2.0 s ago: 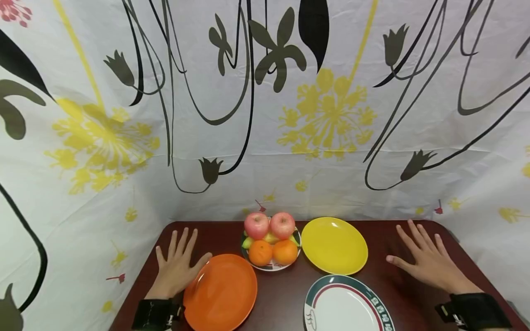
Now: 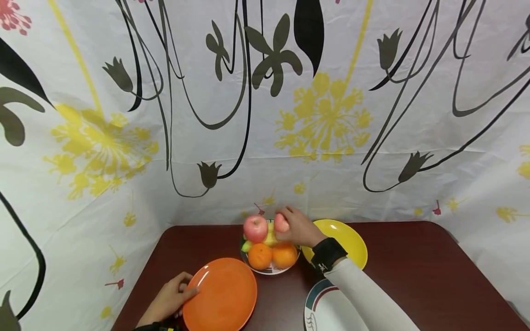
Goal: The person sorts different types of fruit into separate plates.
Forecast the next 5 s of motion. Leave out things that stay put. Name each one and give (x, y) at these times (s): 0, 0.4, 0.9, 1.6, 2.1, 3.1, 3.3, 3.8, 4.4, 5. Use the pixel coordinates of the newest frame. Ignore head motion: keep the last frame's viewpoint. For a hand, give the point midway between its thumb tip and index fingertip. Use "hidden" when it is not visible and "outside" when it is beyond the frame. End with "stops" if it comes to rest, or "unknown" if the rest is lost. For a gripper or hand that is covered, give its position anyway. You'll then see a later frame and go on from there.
pink-red apple: (284, 223) (236, 234) (208, 286) (212, 294) (209, 298) stops
pink-red apple: (256, 228) (256, 228) (256, 228) (256, 228) (256, 228) (252, 230) (251, 229) (232, 266) (233, 287) (237, 285)
right hand: (276, 225) (230, 239) (201, 293) (202, 306) (205, 250) (243, 234) (241, 234) (224, 273) (226, 297) (263, 244)

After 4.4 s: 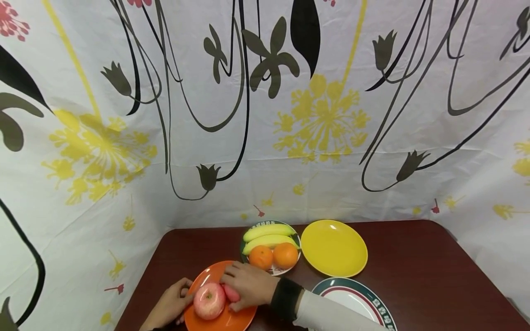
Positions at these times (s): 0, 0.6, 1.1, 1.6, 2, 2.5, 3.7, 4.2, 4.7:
orange: (261, 258) (261, 258) (261, 258) (261, 258) (261, 258) hidden (345, 235) (343, 250) (342, 250)
left hand: (201, 294) (200, 295) (200, 294) (201, 244) (279, 235) (284, 261) (356, 240) (356, 254) (359, 253)
right hand: (227, 299) (264, 245) (363, 233) (362, 243) stops

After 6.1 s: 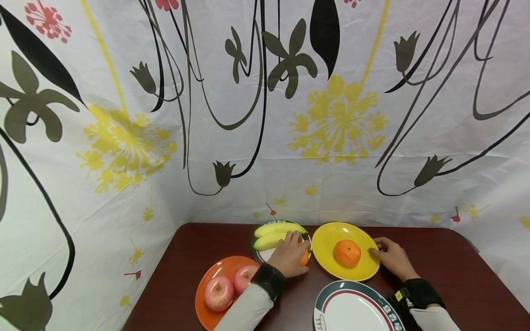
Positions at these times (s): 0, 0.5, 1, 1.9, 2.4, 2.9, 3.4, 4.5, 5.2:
orange: (301, 256) (307, 238) (329, 232) (334, 245) stops
yellow banana: (274, 240) (274, 240) (274, 240) (274, 240) (282, 240) (288, 239) (288, 243) (350, 290) (355, 323)
left hand: (313, 260) (319, 240) (344, 237) (351, 245) (317, 227) (301, 236) (299, 247) (359, 293) outside
right hand: (376, 247) (377, 247) (377, 248) (379, 246) (386, 272) (377, 303) stops

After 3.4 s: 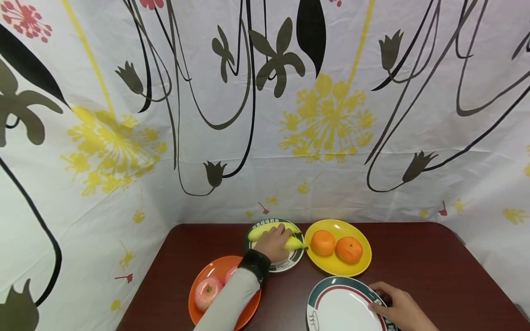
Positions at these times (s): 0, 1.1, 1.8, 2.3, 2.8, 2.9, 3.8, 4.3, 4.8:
yellow banana: (280, 242) (341, 285) (346, 318) (336, 316) stops
yellow banana: (271, 228) (271, 228) (271, 228) (271, 228) (271, 228) (271, 228) (280, 236) (300, 226) (348, 281)
left hand: (291, 245) (350, 289) (361, 328) (355, 297) (304, 222) (297, 219) (278, 235) (301, 227) (346, 275)

